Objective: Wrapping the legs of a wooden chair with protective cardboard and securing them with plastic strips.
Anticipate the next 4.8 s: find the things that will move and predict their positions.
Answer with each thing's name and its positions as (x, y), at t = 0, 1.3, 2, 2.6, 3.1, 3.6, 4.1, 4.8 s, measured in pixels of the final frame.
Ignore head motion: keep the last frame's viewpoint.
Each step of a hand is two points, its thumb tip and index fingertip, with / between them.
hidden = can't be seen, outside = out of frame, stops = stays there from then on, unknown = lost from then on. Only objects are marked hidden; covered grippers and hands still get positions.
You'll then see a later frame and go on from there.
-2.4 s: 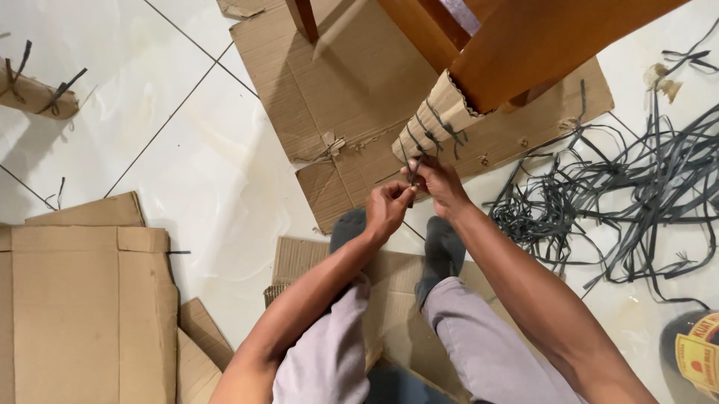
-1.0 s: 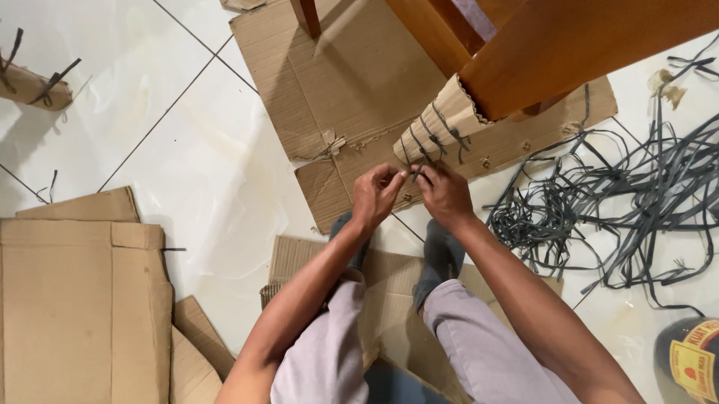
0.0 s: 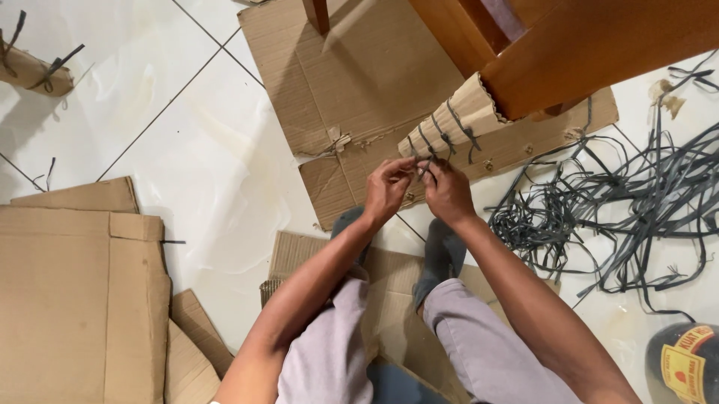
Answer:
left hand: (410, 177)/(414, 159) (404, 171)/(412, 170) (394, 166)/(406, 161) (404, 173)/(408, 171) (385, 140)/(403, 150) (413, 159)/(413, 161) (415, 158)/(415, 158) (407, 172)/(412, 157)
right hand: (425, 175)/(419, 166) (430, 176)/(424, 172) (439, 161)/(439, 161) (419, 165)/(414, 156) (420, 163)/(413, 156) (419, 166)/(419, 165) (421, 166)/(422, 165) (421, 168)/(416, 161)

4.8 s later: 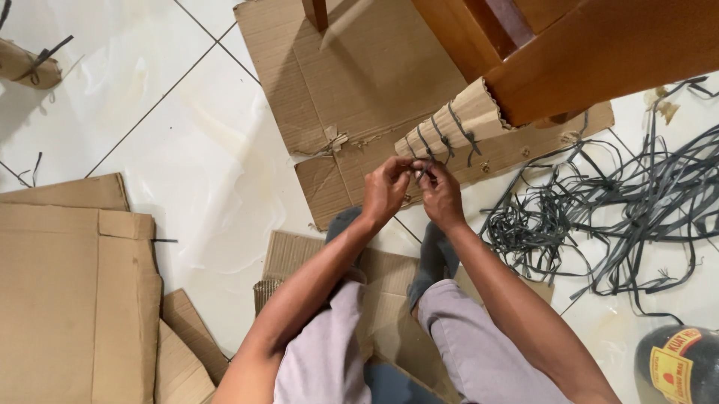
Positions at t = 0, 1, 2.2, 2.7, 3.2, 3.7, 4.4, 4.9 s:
dark plastic strip: hidden hidden hidden (515, 193) (443, 199) (415, 191) (422, 131) (397, 147)
left hand: (405, 176)/(411, 162) (409, 155)/(408, 150) (423, 217)/(424, 212) (424, 216)/(426, 212) (455, 199)/(448, 193) (393, 178)/(400, 188) (395, 142)/(420, 113) (389, 154)/(393, 155)
right hand: (419, 173)/(414, 165) (426, 177)/(423, 178) (508, 197)/(508, 194) (516, 194)/(521, 194) (464, 198)/(464, 195) (443, 201)/(446, 206) (458, 163)/(456, 165) (455, 158)/(452, 158)

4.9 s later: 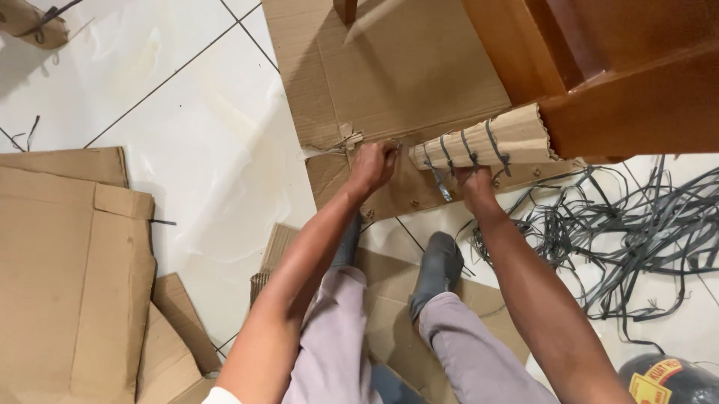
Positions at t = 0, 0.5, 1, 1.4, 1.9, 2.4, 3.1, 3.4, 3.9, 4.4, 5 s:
dark plastic strip: (402, 147) (412, 174) (416, 178) (415, 179) (415, 180) (413, 175) (418, 166) (413, 168) (416, 169) (421, 165) (423, 162)
left hand: (394, 154)/(398, 155) (410, 180)/(410, 182) (417, 196)/(416, 198) (412, 196)/(405, 187) (407, 194)/(409, 192) (408, 181)/(403, 183) (415, 174)/(416, 173) (408, 187)/(417, 179) (401, 173)/(397, 172) (394, 169)/(392, 170) (403, 180)/(408, 181)
right hand: (459, 163)/(456, 164) (430, 183)/(431, 186) (421, 182)/(422, 185) (411, 183)/(418, 181) (417, 184)/(421, 185) (421, 189)/(414, 181) (421, 179)/(422, 180) (417, 185)/(419, 184) (441, 182)/(443, 181) (444, 180)/(447, 179) (438, 179)/(434, 175)

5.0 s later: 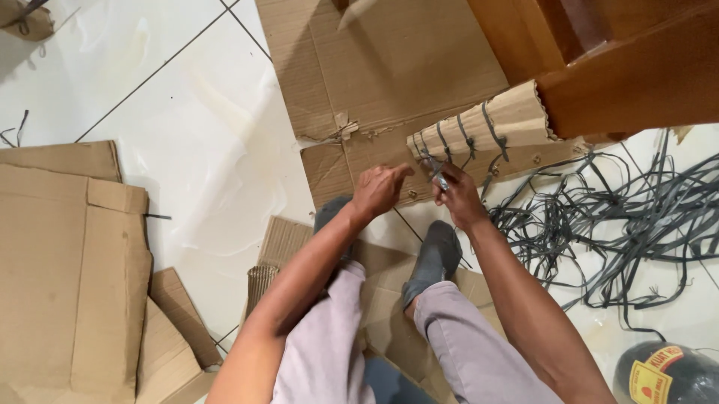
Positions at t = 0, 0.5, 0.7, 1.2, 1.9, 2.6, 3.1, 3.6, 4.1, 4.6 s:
left hand: (400, 175)/(405, 177) (411, 160)/(410, 161) (414, 163)/(414, 164) (411, 160)/(411, 165) (414, 163)/(413, 166) (409, 163)/(410, 164) (410, 173)/(414, 162) (408, 173)/(411, 165) (402, 156)/(402, 153) (400, 145)/(401, 144)
right hand: (435, 173)/(431, 169) (418, 173)/(416, 168) (417, 172)/(414, 171) (417, 169)/(418, 166) (419, 164)/(424, 162) (417, 173)/(413, 169) (414, 174)/(413, 168) (408, 171)/(410, 177) (420, 172)/(425, 173) (424, 179)/(427, 183)

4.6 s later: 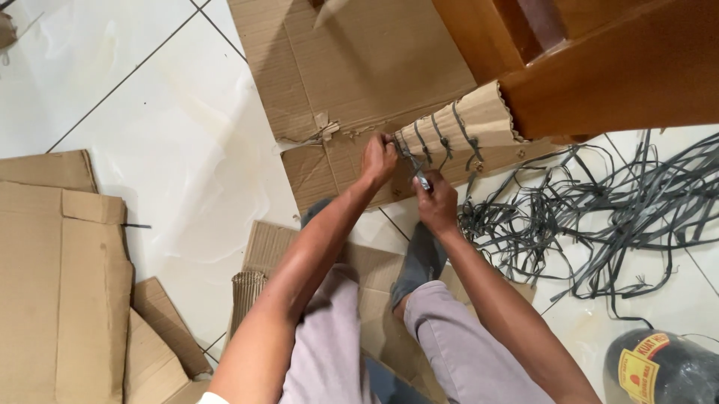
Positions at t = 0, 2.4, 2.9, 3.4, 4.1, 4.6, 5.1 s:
wooden chair: (579, 54) outside outside outside outside outside outside
dark plastic strip: (402, 153) (422, 112) (422, 112) hidden hidden hidden hidden
large torn cardboard mat: (382, 81) (382, 81) outside (410, 17) (446, 62) (451, 82) outside
left hand: (390, 145)/(392, 143) outside outside outside outside outside (452, 91)/(416, 28)
right hand: (415, 179)/(418, 183) outside unknown

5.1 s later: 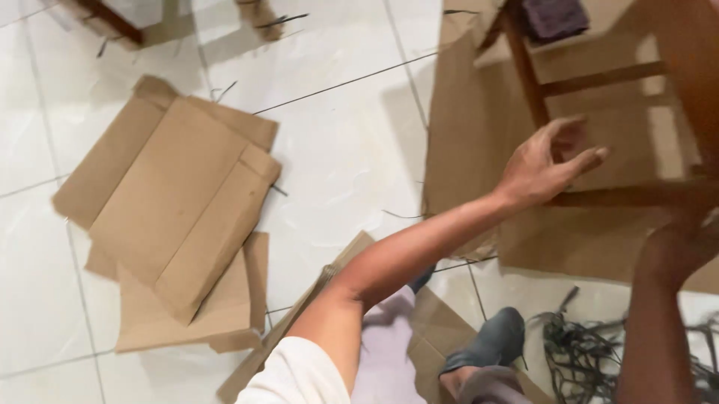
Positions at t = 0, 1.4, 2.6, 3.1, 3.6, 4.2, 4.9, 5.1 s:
wooden chair: (646, 101) hidden (270, 263) stops
folded cardboard piece with blue logo: (185, 314) (127, 353) (251, 255) (305, 221) (354, 222) (287, 182) (225, 204) (225, 204)
left hand: (601, 158)/(580, 122) (201, 324)/(209, 339) (289, 271)/(298, 264) (325, 276)/(325, 266) (285, 270)/(291, 255) (209, 265)/(212, 244) (309, 312)/(304, 307) (311, 302)/(301, 297)
right hand: (694, 209)/(706, 193) (404, 239)/(396, 218) (335, 278)/(338, 261) (391, 230)/(387, 211) (451, 220)/(444, 199) (366, 225)/(359, 192) (363, 250)/(365, 233) (365, 255)/(365, 239)

